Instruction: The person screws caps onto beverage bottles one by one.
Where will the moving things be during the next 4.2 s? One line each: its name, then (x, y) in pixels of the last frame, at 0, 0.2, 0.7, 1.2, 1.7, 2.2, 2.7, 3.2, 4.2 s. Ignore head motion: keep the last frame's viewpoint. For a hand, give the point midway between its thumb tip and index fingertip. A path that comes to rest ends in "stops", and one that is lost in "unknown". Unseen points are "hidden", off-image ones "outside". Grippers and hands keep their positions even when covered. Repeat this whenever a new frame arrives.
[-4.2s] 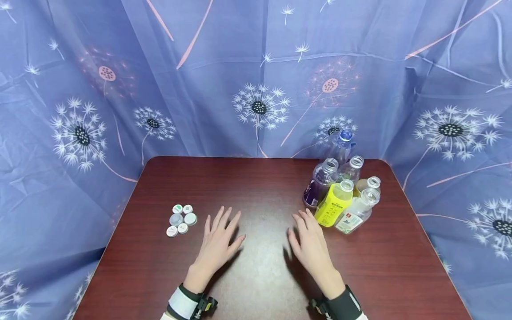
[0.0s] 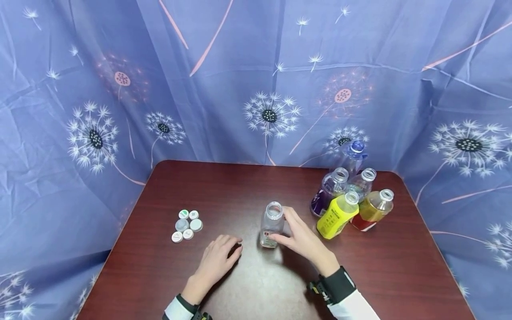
wide plain white bottle cap: (196, 225) (196, 225) (196, 225) (200, 225) (212, 216) (259, 199) (273, 205) stops
left hand: (244, 245) (242, 243) (210, 223) (205, 223) (218, 215) (263, 200) (278, 206) stops

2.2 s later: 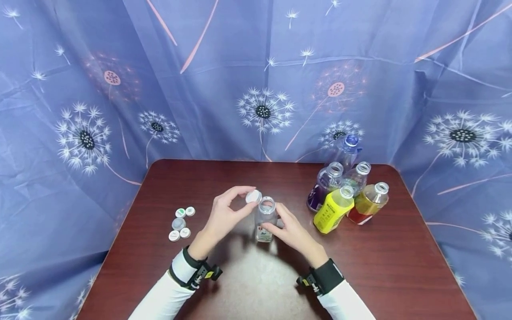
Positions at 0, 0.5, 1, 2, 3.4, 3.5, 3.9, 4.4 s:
wide plain white bottle cap: (253, 196) (267, 202) stops
left hand: (258, 197) (272, 203) (273, 204) (272, 203) (271, 202) (270, 201) (266, 199) (266, 200)

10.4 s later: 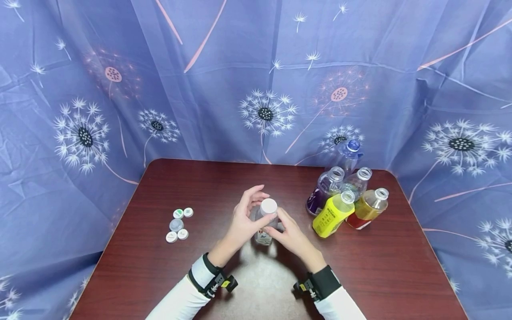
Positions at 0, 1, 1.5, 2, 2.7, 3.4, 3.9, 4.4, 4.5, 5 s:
small clear bottle with white label: (266, 225) (266, 225) (266, 224) (266, 224) (266, 223) (266, 223) (245, 204) (221, 183) (218, 179) (210, 173)
wide plain white bottle cap: (269, 206) (269, 205) (269, 205) (269, 205) (269, 205) (268, 204) (245, 185) (218, 162) (214, 159) (205, 152)
left hand: (272, 202) (271, 203) (271, 205) (265, 214) (265, 221) (267, 221) (246, 202) (222, 180) (219, 177) (210, 170)
right hand: (267, 219) (268, 220) (269, 221) (268, 219) (268, 219) (272, 216) (285, 217) (283, 223) (283, 225) (285, 229)

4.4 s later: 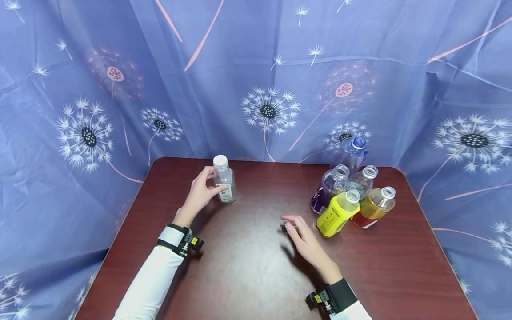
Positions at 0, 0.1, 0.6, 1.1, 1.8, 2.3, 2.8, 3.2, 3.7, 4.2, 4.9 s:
small clear bottle with white label: (224, 181) (221, 178) (213, 172) stops
wide plain white bottle cap: (220, 161) (216, 158) (207, 151) stops
bottle with bright yellow label: (338, 214) (338, 214) (338, 214) (338, 214) (338, 214) (338, 214) (338, 214) (339, 214) (319, 217) (291, 216) (277, 215)
left hand: (224, 179) (221, 175) (212, 169) (208, 169) (267, 220) (272, 224) (264, 223) (262, 224) (257, 219) (257, 220) (259, 223)
right hand: (287, 223) (286, 224) (288, 228) (290, 228) (290, 230) (306, 226) (357, 212) (349, 212) (328, 215) (300, 215) (284, 212)

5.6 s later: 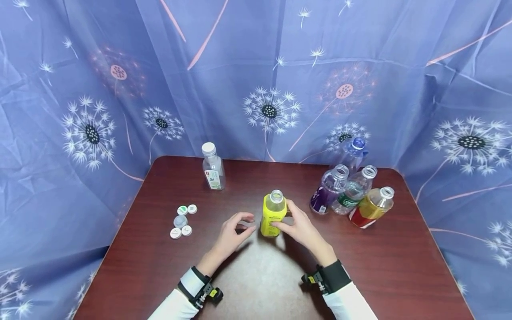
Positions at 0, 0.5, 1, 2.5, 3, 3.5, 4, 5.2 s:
small white printed bottle cap: (186, 230) (186, 230) (189, 231) (262, 193) (277, 193) stops
left hand: (258, 223) (250, 227) (192, 229) (264, 194) (280, 194) stops

